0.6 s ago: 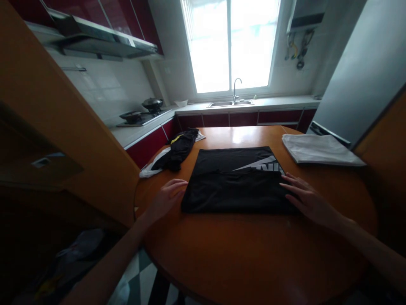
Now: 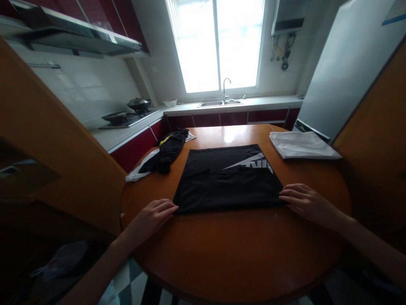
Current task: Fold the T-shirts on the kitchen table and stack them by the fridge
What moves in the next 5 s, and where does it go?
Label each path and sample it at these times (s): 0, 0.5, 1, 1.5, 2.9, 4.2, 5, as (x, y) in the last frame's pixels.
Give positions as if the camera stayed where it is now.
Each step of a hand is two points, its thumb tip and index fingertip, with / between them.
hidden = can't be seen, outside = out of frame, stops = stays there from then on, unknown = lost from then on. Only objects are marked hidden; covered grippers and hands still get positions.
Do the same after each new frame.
black T-shirt with white logo: (228, 180) (228, 181) (228, 180) (229, 192) stops
left hand: (171, 214)/(179, 210) (173, 212)/(179, 211) (163, 210)/(168, 207) (169, 174)/(171, 172) (226, 183)/(222, 172) (229, 185)/(228, 173) (225, 184)/(221, 173)
right hand: (288, 203)/(278, 200) (287, 203)/(280, 204) (296, 200)/(292, 197) (280, 163)/(276, 163) (231, 182)/(233, 171) (233, 180)/(232, 168) (231, 184)/(229, 173)

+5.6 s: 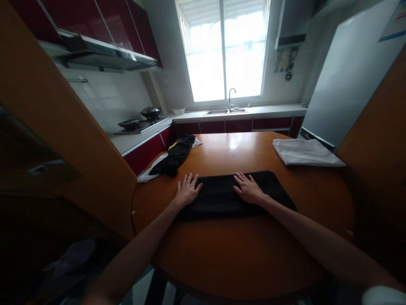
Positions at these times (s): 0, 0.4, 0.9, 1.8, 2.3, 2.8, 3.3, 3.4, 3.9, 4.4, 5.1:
black T-shirt with white logo: (230, 196) (230, 196) (230, 196) (228, 197) (230, 195) (246, 194) (245, 192) (247, 190) (259, 188) (261, 188) (261, 190)
left hand: (202, 183)/(197, 174) (218, 194)/(220, 183) (197, 181)/(196, 173) (190, 181)/(188, 175) (201, 175)/(199, 166) (230, 181)/(229, 172) (220, 176)/(222, 171) (220, 177)/(223, 173) (240, 197)/(247, 190) (240, 195)/(248, 187) (245, 217)/(252, 195)

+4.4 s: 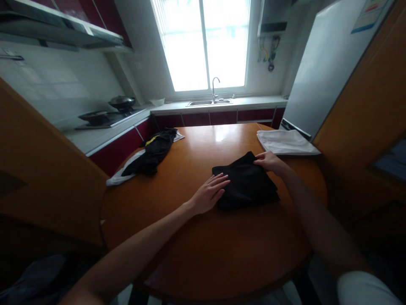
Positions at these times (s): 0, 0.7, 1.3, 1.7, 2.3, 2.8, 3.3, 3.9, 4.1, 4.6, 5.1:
left hand: (225, 191)/(232, 182) (230, 213)/(237, 190) (230, 210)/(239, 198) (231, 213)/(240, 199) (229, 212)/(239, 199) (223, 209)/(247, 201) (237, 183)/(237, 171) (231, 177)/(225, 164) (242, 195)/(243, 179) (242, 199)/(244, 184) (235, 177)/(233, 166)
right hand: (254, 164)/(250, 162) (253, 168)/(252, 167) (256, 174)/(255, 162) (258, 177)/(259, 168) (247, 168)/(249, 160) stops

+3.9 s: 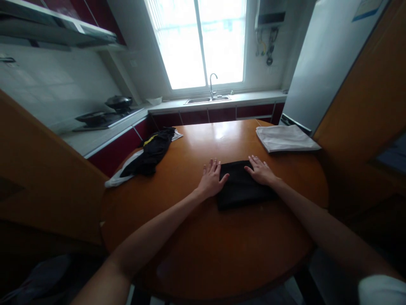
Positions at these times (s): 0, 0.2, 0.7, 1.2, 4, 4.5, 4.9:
black T-shirt with white logo: (246, 185) (246, 185) (246, 185) (246, 185) (278, 116) (281, 122) (284, 126)
left hand: (230, 175)/(223, 162) (242, 193)/(242, 177) (242, 197)/(243, 182) (234, 175)/(232, 164) (234, 172)/(237, 173) stops

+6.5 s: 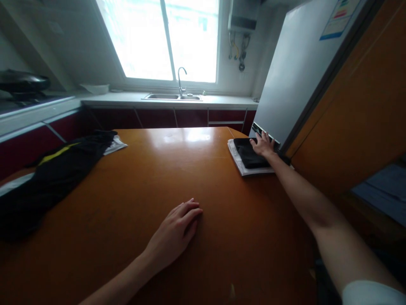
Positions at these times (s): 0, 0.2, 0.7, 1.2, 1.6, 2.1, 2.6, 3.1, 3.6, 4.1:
black T-shirt with yellow print: (58, 175) (58, 175) (58, 175) (58, 175) (58, 175) (58, 175) (63, 173) (145, 214) (146, 213) (206, 221)
white T-shirt: (15, 183) (15, 183) (15, 183) (15, 183) (15, 183) (15, 183) (15, 183) (15, 183) (15, 183) outside
left hand: (196, 221)/(204, 213) (196, 221)/(205, 213) (196, 221)/(206, 215) (189, 216)/(198, 212) (160, 197)/(163, 185) (98, 189)/(95, 178) (34, 180)/(37, 171) (151, 202)/(161, 190) (59, 198)/(70, 192) (115, 182)/(117, 175)
right hand: (250, 140)/(255, 134) (239, 148)/(243, 142) (265, 146)/(268, 144) (205, 170)/(205, 161) (194, 185)/(195, 179) (195, 186)/(196, 179) (196, 185)/(196, 179) (201, 176)/(197, 172) (173, 222)/(171, 223) (236, 205)/(231, 206)

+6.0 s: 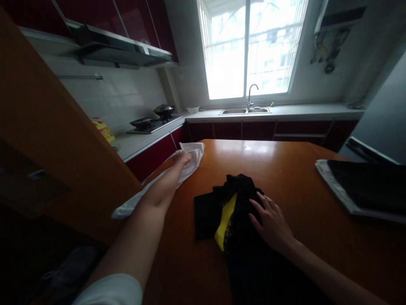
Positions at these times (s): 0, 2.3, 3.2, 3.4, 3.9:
black T-shirt with yellow print: (251, 233) (245, 193) (246, 172) (244, 171) (245, 186)
white T-shirt: (171, 174) (162, 185) stops
left hand: (196, 153)/(194, 151) (210, 137)/(207, 137) (199, 190)/(206, 181) (217, 191)/(219, 179) (208, 212)/(218, 209)
right hand: (251, 214)/(250, 201) (323, 130)/(318, 125) (299, 209)/(287, 203) (276, 204)/(274, 194) (278, 225)/(271, 222)

